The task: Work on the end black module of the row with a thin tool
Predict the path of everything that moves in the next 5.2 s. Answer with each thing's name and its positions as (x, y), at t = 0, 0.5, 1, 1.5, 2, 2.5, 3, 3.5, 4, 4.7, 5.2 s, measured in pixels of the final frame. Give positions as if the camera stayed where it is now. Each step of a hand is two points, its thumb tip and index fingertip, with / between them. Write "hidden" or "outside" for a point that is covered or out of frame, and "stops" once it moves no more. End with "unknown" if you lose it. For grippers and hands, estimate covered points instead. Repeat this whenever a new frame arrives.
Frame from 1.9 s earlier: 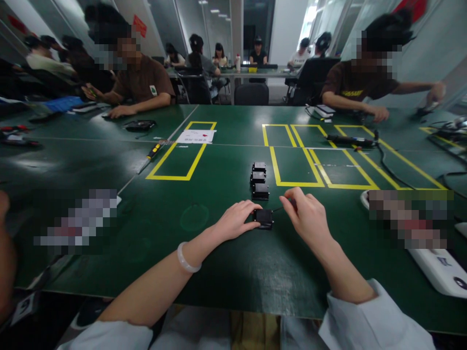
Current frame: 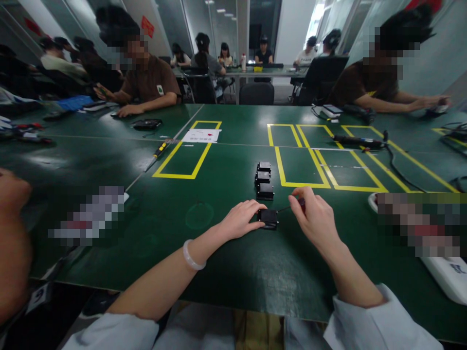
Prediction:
right hand: (292, 199)/(294, 198) (289, 199)/(293, 201) (291, 199)/(293, 200) (291, 199)/(294, 201) (296, 201)/(295, 196) (298, 199)/(296, 196) (302, 201)/(298, 200) (298, 202)/(295, 201) (295, 202)/(292, 202) (287, 205)/(289, 205) (288, 206)/(288, 206)

